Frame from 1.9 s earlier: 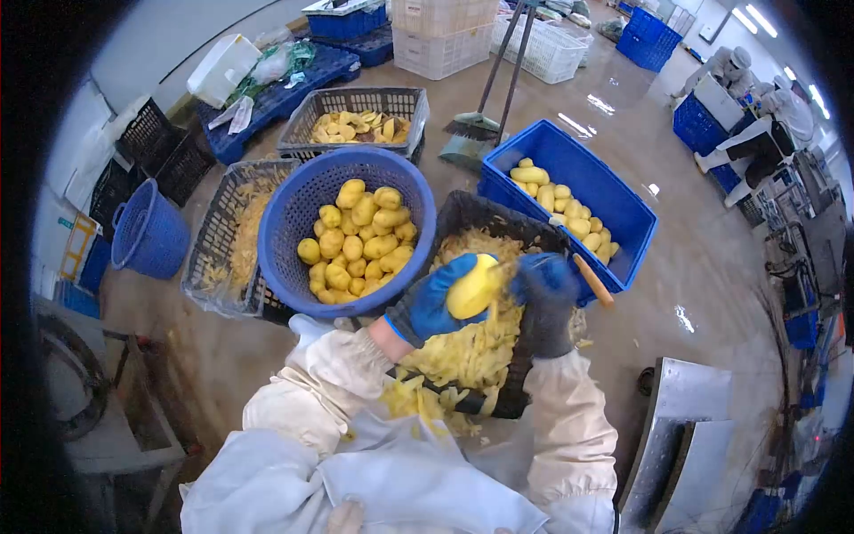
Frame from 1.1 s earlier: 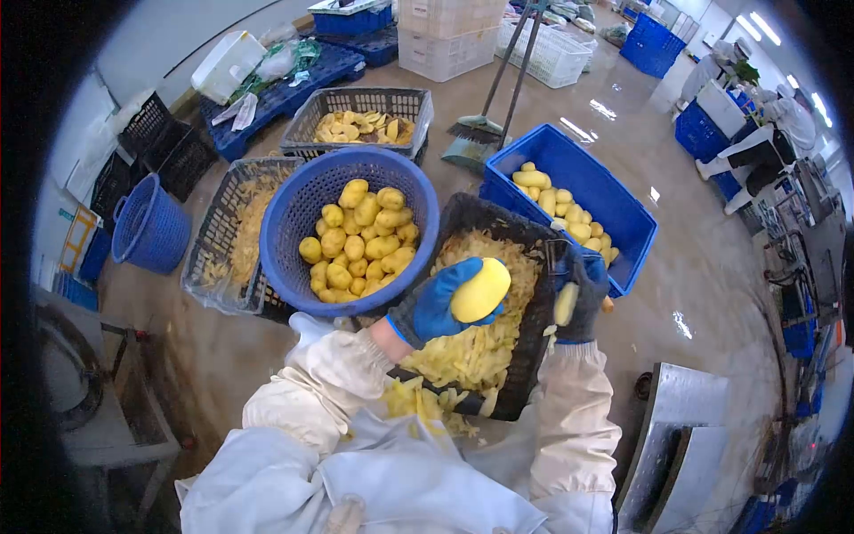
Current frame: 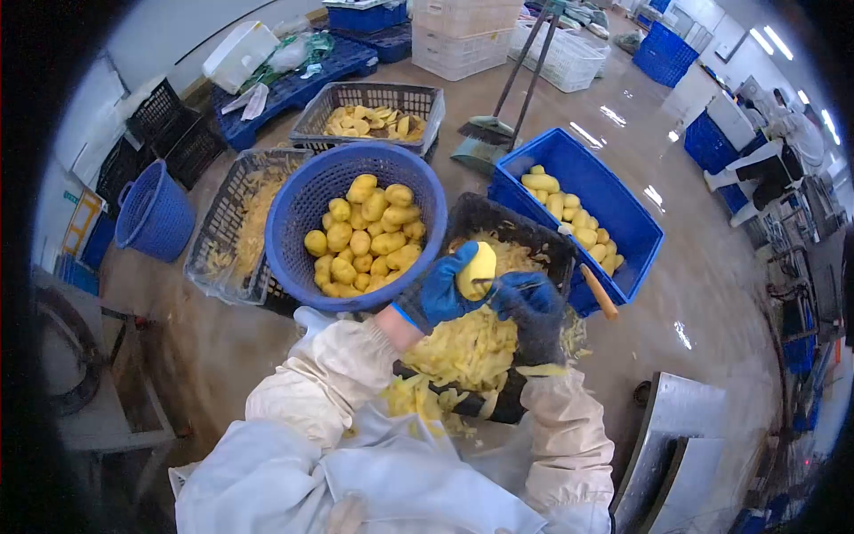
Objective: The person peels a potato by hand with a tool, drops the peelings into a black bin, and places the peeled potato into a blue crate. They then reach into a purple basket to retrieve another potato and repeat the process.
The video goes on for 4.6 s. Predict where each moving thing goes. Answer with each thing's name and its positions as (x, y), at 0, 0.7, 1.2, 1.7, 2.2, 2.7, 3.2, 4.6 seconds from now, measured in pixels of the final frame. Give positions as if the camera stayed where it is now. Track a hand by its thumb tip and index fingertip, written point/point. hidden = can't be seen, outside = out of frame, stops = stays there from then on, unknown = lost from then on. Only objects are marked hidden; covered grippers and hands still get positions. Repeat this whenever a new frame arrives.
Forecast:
metal vegetable peeler: (488, 283) (541, 258) (539, 261) (556, 265) (570, 265) (553, 265) (494, 288) (546, 270)
oval yellow potato: (476, 270) (472, 265) (489, 296) (492, 298) (492, 289) (496, 291) (482, 273) (614, 205)
left hand: (467, 244)/(484, 251) (459, 239)/(475, 244) (489, 274)/(508, 284) (492, 277)/(514, 276) (486, 257)/(517, 266) (486, 260)/(513, 266) (473, 246)/(504, 257) (445, 201)/(457, 198)
right hand: (509, 284)/(511, 282) (540, 263)/(542, 263) (547, 266)/(543, 270) (551, 268)/(551, 266) (569, 263)/(567, 261) (562, 265)/(558, 267) (529, 282)/(525, 278) (564, 270)/(563, 272)

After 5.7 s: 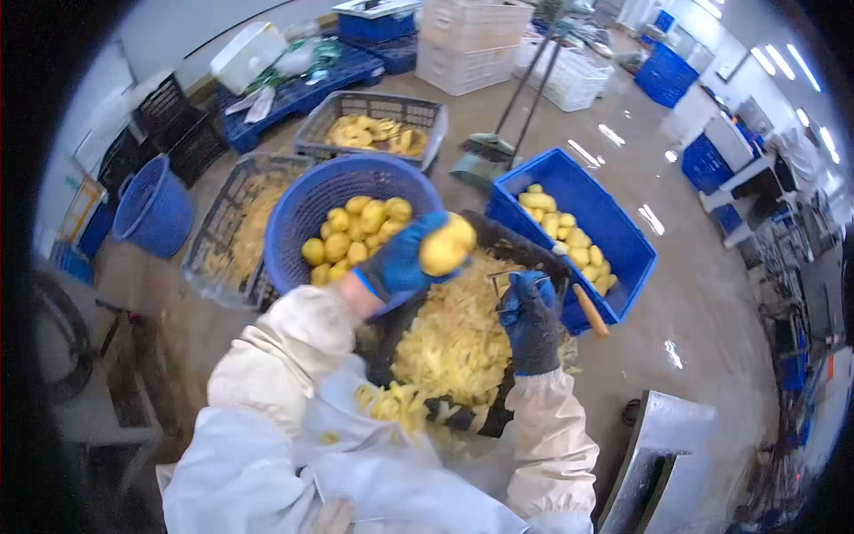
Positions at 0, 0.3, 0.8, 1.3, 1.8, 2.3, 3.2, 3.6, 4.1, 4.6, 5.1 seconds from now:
metal vegetable peeler: (503, 282) (543, 277) (545, 279) (497, 298) (553, 282) (535, 280) (459, 285) (507, 290) (487, 303) (542, 292) (495, 316)
plump yellow potato: (447, 246) (481, 326) (480, 305) (477, 304) (481, 306) (471, 286) (461, 263) (461, 271) (486, 290) (488, 299) (486, 314)
left hand: (448, 246)/(457, 228) (485, 295)/(511, 307) (474, 271)/(501, 282) (474, 269)/(498, 282) (480, 280)/(496, 282) (468, 260)/(485, 264) (456, 254)/(470, 254) (455, 249)/(480, 255) (479, 264)/(509, 274) (474, 261)/(512, 273) (488, 282)/(503, 283)
right hand: (518, 283)/(514, 285) (560, 269)/(553, 270) (543, 285)/(550, 277) (516, 297)/(519, 296) (549, 286)/(551, 280) (550, 281)/(547, 281) (481, 291)/(485, 287) (524, 275)/(525, 273) (505, 298)/(505, 294) (548, 291)/(547, 291) (521, 296)/(512, 304)

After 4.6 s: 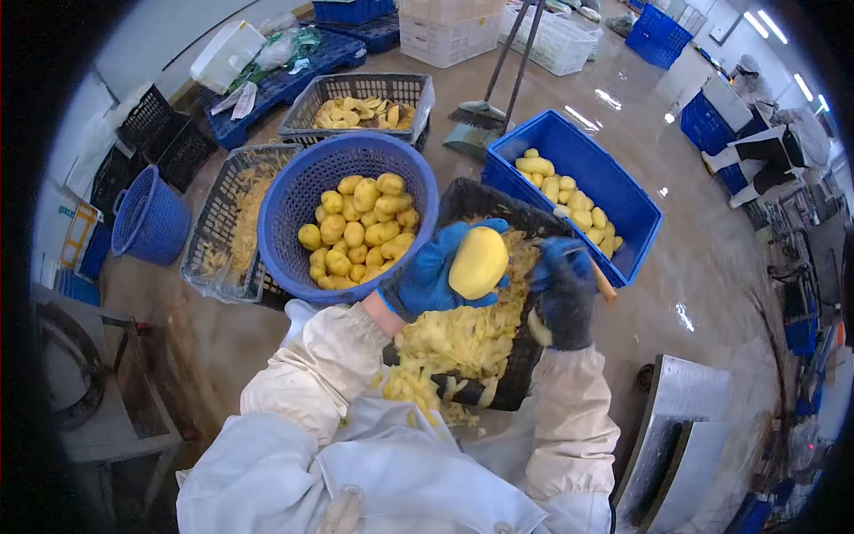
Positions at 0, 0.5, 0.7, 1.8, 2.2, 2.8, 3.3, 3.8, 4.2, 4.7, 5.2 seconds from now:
metal vegetable peeler: (540, 254) (491, 282) (516, 269) (475, 291) (512, 273) (541, 257) (516, 270) (551, 254) (543, 259) (539, 258) (536, 253)
plump yellow potato: (478, 263) (476, 280) (475, 291) (459, 365) (473, 363) (504, 271) (497, 277) (494, 278) (492, 271) (477, 274) (478, 299)
left hand: (462, 225)/(506, 235) (481, 246)/(498, 247) (484, 249)/(496, 235) (463, 305)/(485, 319) (475, 299)/(504, 331) (488, 253)/(508, 245) (506, 307)/(501, 238) (503, 307)/(502, 248) (504, 309)/(507, 251) (462, 239)/(498, 251) (473, 260)/(503, 277)
right hand: (547, 252)/(546, 252) (517, 258)/(509, 268) (548, 249)/(537, 256) (491, 286)/(486, 294) (527, 271)/(523, 272) (563, 259)/(555, 254) (542, 259)/(531, 259) (562, 250)/(558, 252) (554, 252)/(548, 257) (561, 248)/(555, 252) (537, 259)/(536, 259)

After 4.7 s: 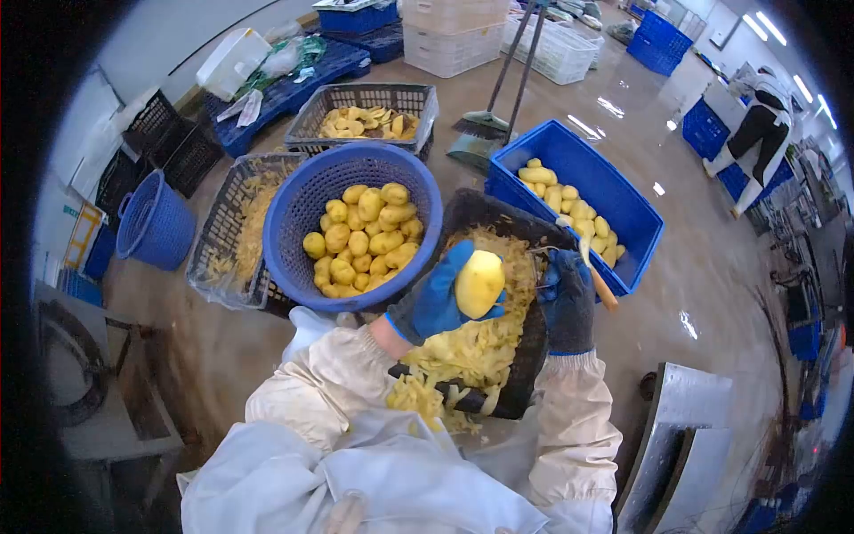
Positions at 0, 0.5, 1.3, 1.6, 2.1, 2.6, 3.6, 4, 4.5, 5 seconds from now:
metal vegetable peeler: (540, 267) (537, 262) (544, 260) (502, 276) (549, 257) (547, 256) (498, 274) (521, 270) (506, 268) (529, 262)
plump yellow potato: (479, 283) (480, 307) (477, 287) (475, 291) (479, 280) (473, 277) stops
left hand: (465, 248)/(500, 261) (476, 269)/(505, 286) (469, 251)/(502, 266) (477, 269)/(507, 272) (469, 251)/(499, 260) (467, 250)/(495, 259) (461, 253)/(484, 256) (465, 250)/(494, 260) (466, 263)/(494, 263) (466, 253)/(502, 253)
right hand: (562, 257)/(556, 261) (538, 268)/(537, 268) (551, 258)/(550, 260) (511, 275)/(513, 274) (557, 257)/(554, 256) (558, 254)/(554, 256) (508, 269)/(512, 267) (529, 260)/(528, 261) (528, 267)/(527, 266) (546, 259)/(543, 261)

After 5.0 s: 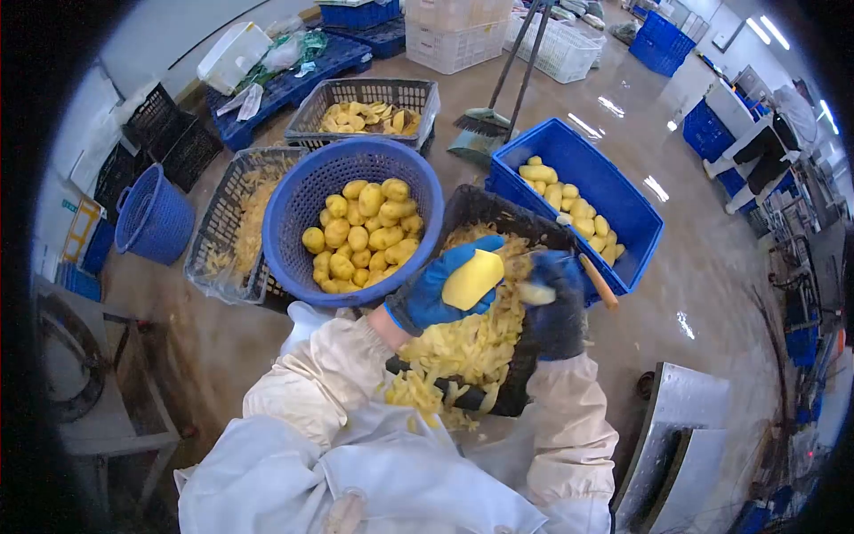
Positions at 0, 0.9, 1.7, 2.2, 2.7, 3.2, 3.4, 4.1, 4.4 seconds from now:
metal vegetable peeler: (531, 260) (547, 263) (504, 263) (540, 254) (519, 269) (469, 277) (533, 255) (499, 288) (515, 291)
plump yellow potato: (472, 279) (481, 267) (474, 272) (475, 267) (473, 270) (469, 265) (470, 266) (493, 255) (604, 171)
left hand: (469, 250)/(505, 251) (465, 232)/(496, 228) (473, 260)/(486, 254) (464, 244)/(482, 245) (465, 247)/(477, 250) (471, 255)/(475, 248) (460, 249)/(467, 247) (461, 249)/(478, 246) (406, 180)/(430, 164)
right hand: (549, 257)/(545, 259) (553, 261)/(553, 263) (521, 269)/(523, 267) (560, 252)/(561, 255) (525, 263)/(527, 263) (501, 271)/(506, 268) (525, 259)/(528, 259) (504, 290)/(507, 290) (524, 277)/(526, 279)

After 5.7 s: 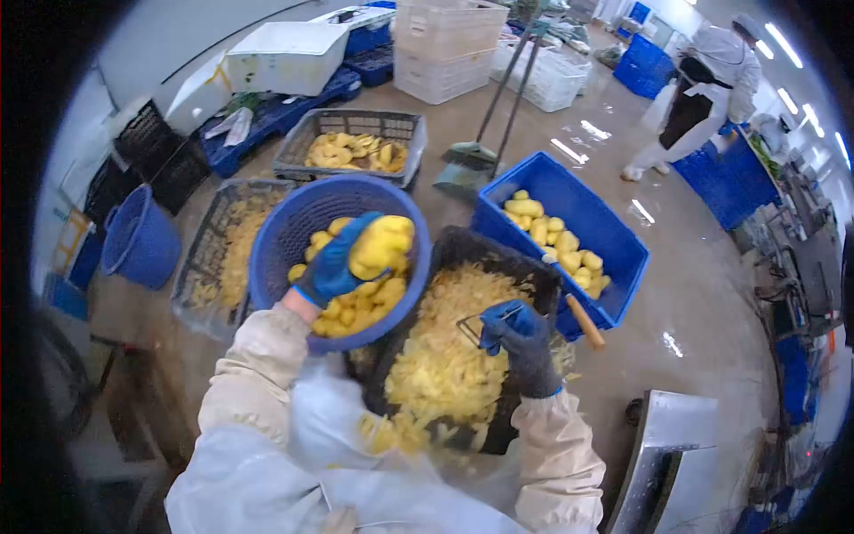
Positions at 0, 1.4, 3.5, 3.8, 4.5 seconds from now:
metal vegetable peeler: (475, 330) (513, 322) (550, 304) (467, 346) (538, 307)
long yellow potato: (380, 247) (454, 320) (466, 354) (459, 334) (469, 347)
left hand: (381, 252)/(396, 222) (450, 296)/(472, 305) (463, 320)/(497, 335) (452, 304)/(487, 313) (462, 315)/(489, 328)
right hand: (487, 319)/(488, 320) (518, 319)/(523, 315) (547, 307)/(550, 298) (482, 340)/(482, 337) (549, 304)/(547, 304)

